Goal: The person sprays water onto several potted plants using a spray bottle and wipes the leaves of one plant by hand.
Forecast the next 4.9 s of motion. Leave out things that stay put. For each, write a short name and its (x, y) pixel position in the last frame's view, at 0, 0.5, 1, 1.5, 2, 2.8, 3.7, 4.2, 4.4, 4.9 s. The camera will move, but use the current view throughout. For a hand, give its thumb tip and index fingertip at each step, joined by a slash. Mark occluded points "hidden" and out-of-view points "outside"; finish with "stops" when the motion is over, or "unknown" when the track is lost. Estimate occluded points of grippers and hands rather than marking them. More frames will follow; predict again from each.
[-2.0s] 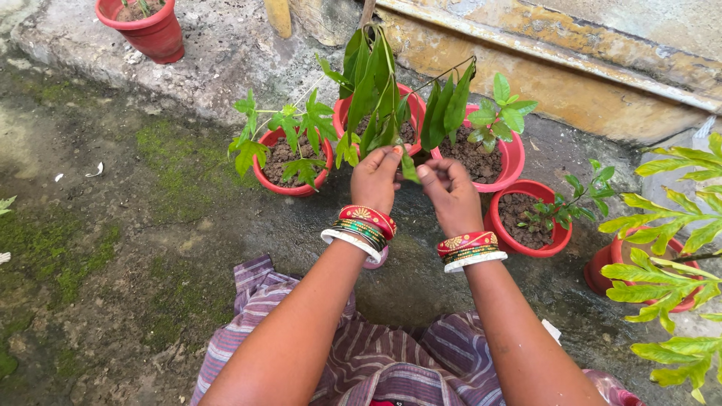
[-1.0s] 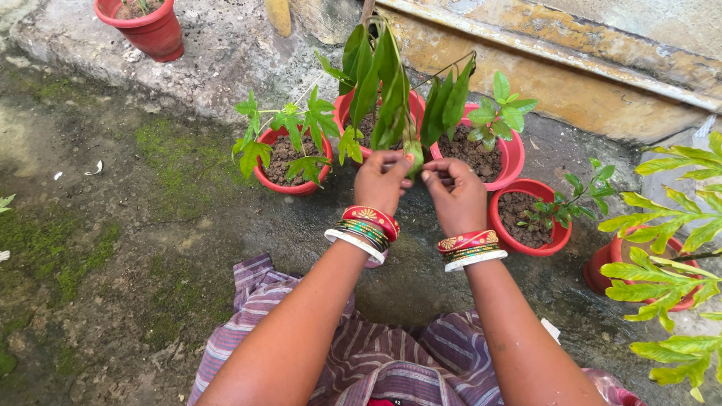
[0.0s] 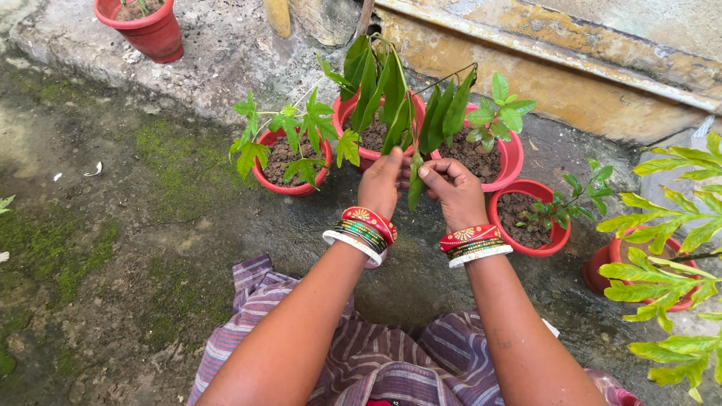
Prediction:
left hand: (403, 153)/(413, 160) (405, 153)/(414, 158) (390, 150)/(355, 130) (394, 154)/(378, 143) (413, 165)/(404, 157) (418, 169)/(413, 163) (408, 152)/(413, 151) (409, 154)/(416, 155) (418, 156)/(423, 158) (420, 163)/(424, 162)
right hand: (424, 170)/(424, 168) (430, 167)/(426, 165) (441, 167)/(438, 160) (432, 168)/(432, 158) (420, 171)/(423, 166) (418, 170)/(428, 162) (430, 164)/(433, 157) (443, 156)/(428, 167) (429, 164)/(430, 162) (431, 159)/(431, 156)

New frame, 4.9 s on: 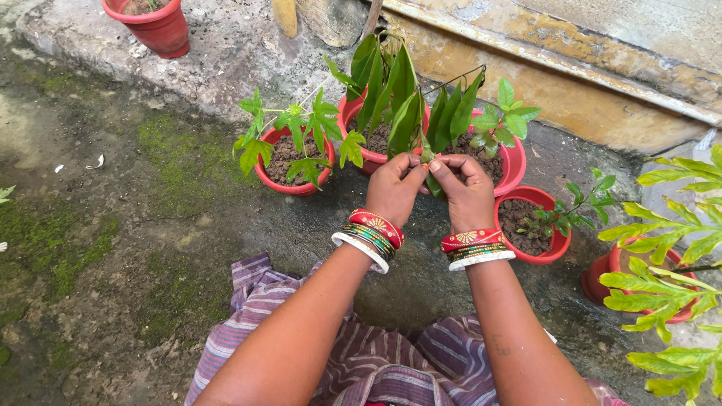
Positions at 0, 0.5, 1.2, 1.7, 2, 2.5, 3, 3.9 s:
left hand: (425, 166)/(429, 165) (399, 152)/(385, 146) (397, 152)/(379, 137) (404, 153)/(396, 142) (405, 153)/(376, 125) (389, 145)/(381, 142) (400, 158)/(389, 149) (382, 140)/(401, 147)
right hand: (437, 162)/(436, 159) (445, 172)/(440, 171) (466, 169)/(471, 159) (470, 175)/(470, 165) (487, 162)/(476, 166) (456, 162)/(447, 159) (417, 166)/(417, 154) (445, 157)/(427, 161)

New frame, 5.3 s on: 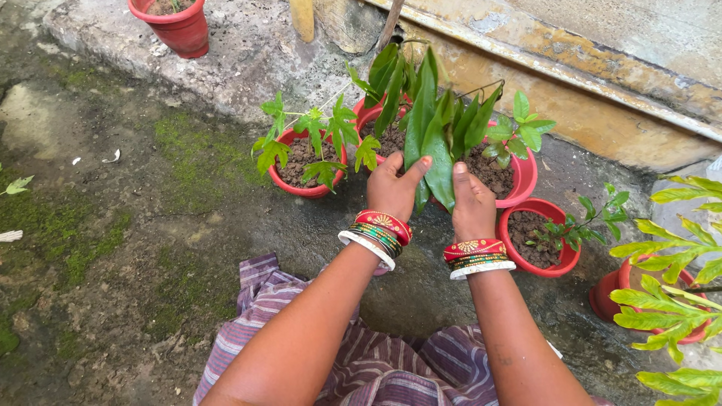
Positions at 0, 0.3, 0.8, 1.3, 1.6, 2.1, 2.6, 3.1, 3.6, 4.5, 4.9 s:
left hand: (428, 161)/(423, 166) (420, 151)/(426, 169) (429, 159)/(431, 161) (415, 151)/(419, 152) (421, 155)/(422, 158) (427, 162)/(423, 172) (424, 152)/(420, 164) (415, 140)/(411, 152) (420, 146)/(413, 166) (424, 158)/(418, 150) (423, 162)/(417, 158)
right hand: (462, 165)/(439, 176) (444, 170)/(438, 171) (445, 167)/(439, 174) (454, 165)/(463, 157) (431, 171)/(439, 162) (453, 155)/(440, 169) (447, 163)/(432, 174) (434, 167)/(423, 180) (444, 158)/(439, 162) (436, 168)/(436, 170) (430, 172)/(431, 173)

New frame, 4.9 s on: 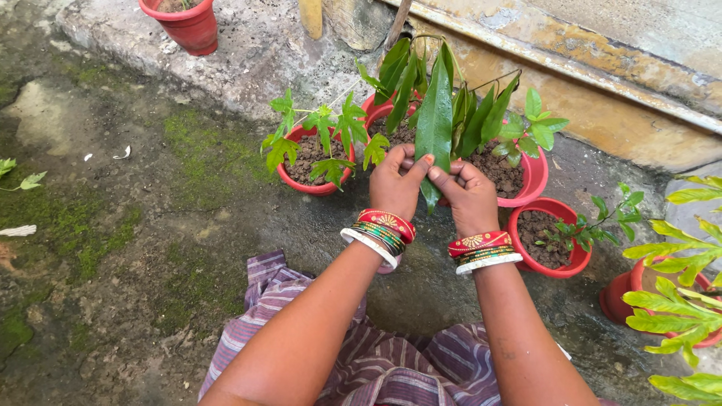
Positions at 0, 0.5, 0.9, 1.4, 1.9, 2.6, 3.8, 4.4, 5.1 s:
left hand: (429, 159)/(423, 155) (432, 163)/(427, 158) (438, 168)/(431, 156) (428, 159)/(425, 156) (445, 180)/(437, 161) (446, 188)/(427, 144) (381, 134)/(370, 114) (412, 144)/(406, 144) (413, 148)/(408, 146)
right hand: (435, 170)/(437, 171) (440, 171)/(440, 167) (464, 159)/(447, 169) (454, 166)/(442, 180) (454, 172)/(451, 170) (472, 168)/(467, 162) (391, 118)/(397, 115) (425, 128)/(425, 131) (426, 140)/(425, 141)

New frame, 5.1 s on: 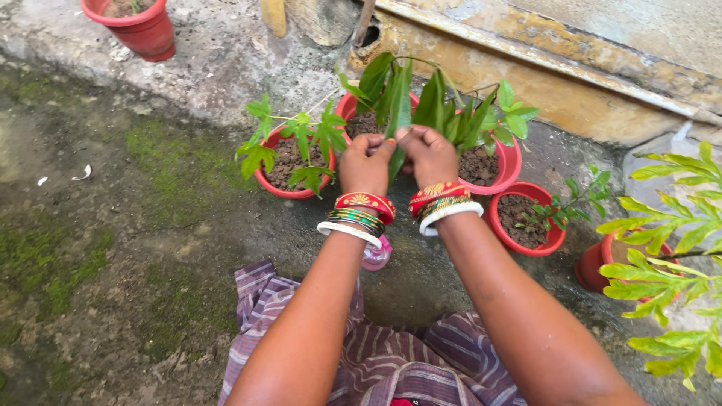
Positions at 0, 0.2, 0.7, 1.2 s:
left hand: (391, 143)/(386, 141) (392, 139)/(387, 148) (404, 155)/(398, 142) (389, 144)/(386, 134)
right hand: (403, 135)/(401, 135) (404, 147)/(404, 144) (401, 176)/(414, 149) (402, 165)/(398, 168)

